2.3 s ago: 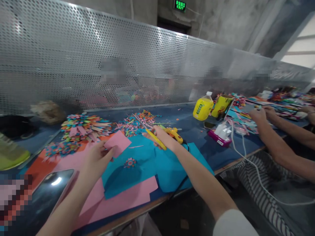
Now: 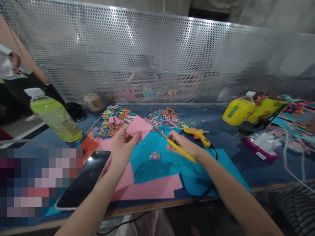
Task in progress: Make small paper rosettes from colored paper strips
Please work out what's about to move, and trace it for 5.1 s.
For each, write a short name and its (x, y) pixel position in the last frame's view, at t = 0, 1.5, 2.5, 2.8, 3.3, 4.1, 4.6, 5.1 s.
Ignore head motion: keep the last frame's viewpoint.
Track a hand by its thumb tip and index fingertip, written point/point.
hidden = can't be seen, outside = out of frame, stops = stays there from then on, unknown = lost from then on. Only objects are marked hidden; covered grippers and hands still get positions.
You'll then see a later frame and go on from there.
small pink paper sheet: (139, 128) (153, 135) (154, 136) (144, 130) (141, 129) (143, 131) (146, 132) (150, 136)
left hand: (142, 132)/(138, 128) (149, 139)/(144, 132) (150, 141)/(147, 135) (142, 134)/(139, 130) (141, 134)/(137, 129) (141, 134)/(139, 130) (144, 135)/(142, 132) (148, 139)/(144, 134)

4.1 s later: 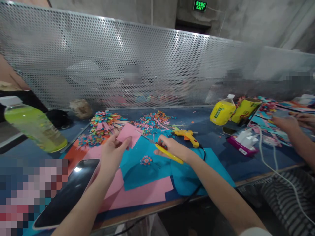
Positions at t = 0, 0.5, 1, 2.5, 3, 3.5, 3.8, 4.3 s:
scissors with yellow and red handles: (160, 147) (160, 148) (159, 147) (163, 141) stops
small pink paper sheet: (129, 135) (132, 136) (136, 139) (143, 154) (130, 156) stops
left hand: (131, 138)/(129, 135) (134, 140)/(132, 136) (138, 143)/(135, 138) (137, 156)/(149, 141) (137, 151)/(135, 141) (126, 151)/(136, 142) (127, 150)/(136, 142) (131, 144)/(133, 144)
right hand: (156, 153)/(161, 146) (156, 153)/(161, 146) (157, 153)/(159, 146) (159, 144)/(164, 139) stops

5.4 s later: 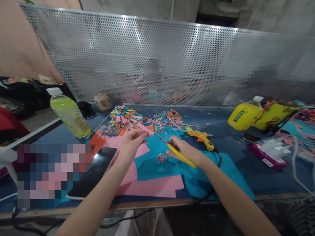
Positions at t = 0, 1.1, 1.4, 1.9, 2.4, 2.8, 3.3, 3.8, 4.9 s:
narrow pink paper strip: (145, 128) (146, 130) (146, 129) (146, 130) (147, 129) (147, 131) (149, 133) (149, 133) (155, 138)
left hand: (149, 133)/(147, 132) (150, 134)/(147, 133) (150, 133)/(139, 128) (150, 133)/(139, 128) (150, 133)/(140, 129) (149, 132)/(140, 127) (149, 133)/(140, 128) (150, 134)/(142, 128) (156, 139)/(146, 132)

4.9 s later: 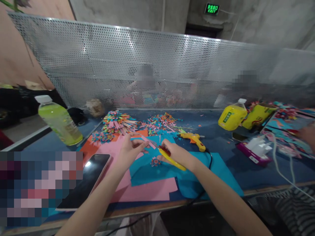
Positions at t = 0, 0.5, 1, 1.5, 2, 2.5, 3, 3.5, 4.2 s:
scissors with yellow and red handles: (164, 153) (167, 146) (166, 149) (166, 149) (166, 150) stops
narrow pink paper strip: (148, 142) (143, 140) (137, 132) (135, 131) (135, 135) (137, 135) stops
left hand: (148, 142)/(139, 136) (145, 141)/(137, 136) (140, 137)/(134, 131) (138, 136)/(132, 132) (140, 137)/(133, 135) (143, 138)/(136, 135) (143, 138)/(136, 136) (143, 138)/(134, 136) (144, 138)/(138, 136)
right hand: (158, 158)/(162, 151) (162, 149)/(168, 144) (163, 154)/(166, 146) (164, 153)/(166, 146) (162, 156)/(165, 150) stops

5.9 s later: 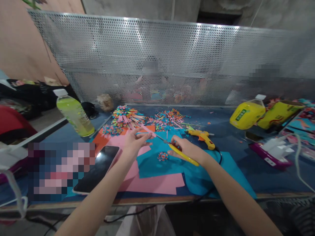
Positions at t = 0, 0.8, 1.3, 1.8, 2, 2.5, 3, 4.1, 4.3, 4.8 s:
scissors with yellow and red handles: (173, 147) (173, 147) (174, 146) (182, 142) (180, 141) (180, 138) (177, 140) (173, 147) stops
narrow pink paper strip: (148, 130) (148, 131) (151, 132) (155, 137) (153, 135) (152, 130) (149, 126) (156, 132) (153, 130) (150, 128)
left hand: (152, 133)/(146, 129) (152, 134)/(146, 130) (155, 136)/(150, 132) (158, 139)/(156, 140) (156, 137)/(154, 139) (152, 134)/(151, 134) (151, 133)/(151, 131) (155, 136)/(154, 136) (154, 136)/(154, 135) (149, 132)/(149, 131)
right hand: (170, 153)/(172, 147) (169, 153)/(172, 146) (168, 152)/(173, 146) (172, 143)/(179, 138) (172, 143)/(178, 138) (174, 140)/(179, 135) (173, 142)/(178, 136) (154, 151)/(154, 147) (158, 142)/(158, 141) (158, 139)/(157, 138)

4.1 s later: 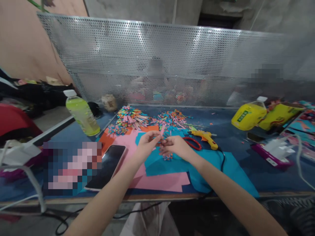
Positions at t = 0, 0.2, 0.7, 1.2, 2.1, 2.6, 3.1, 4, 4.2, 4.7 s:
narrow pink paper strip: (162, 132) (160, 130) (156, 128) (150, 126) (148, 124) (148, 124) (148, 123) (147, 123) (148, 123) (140, 123)
left hand: (162, 136)/(160, 136) (161, 136)/(160, 135) (156, 132)/(155, 132) (149, 129)/(148, 128) (148, 129)/(147, 127) (147, 129)/(147, 127) (147, 128)/(147, 127) (148, 128)/(148, 127) (149, 128)/(148, 128) (141, 126)/(140, 124)
right hand: (161, 150)/(160, 147) (164, 142)/(164, 141) (164, 139)/(162, 138) (157, 146)/(157, 148) (155, 142)/(153, 142) (151, 141)/(150, 133) unknown

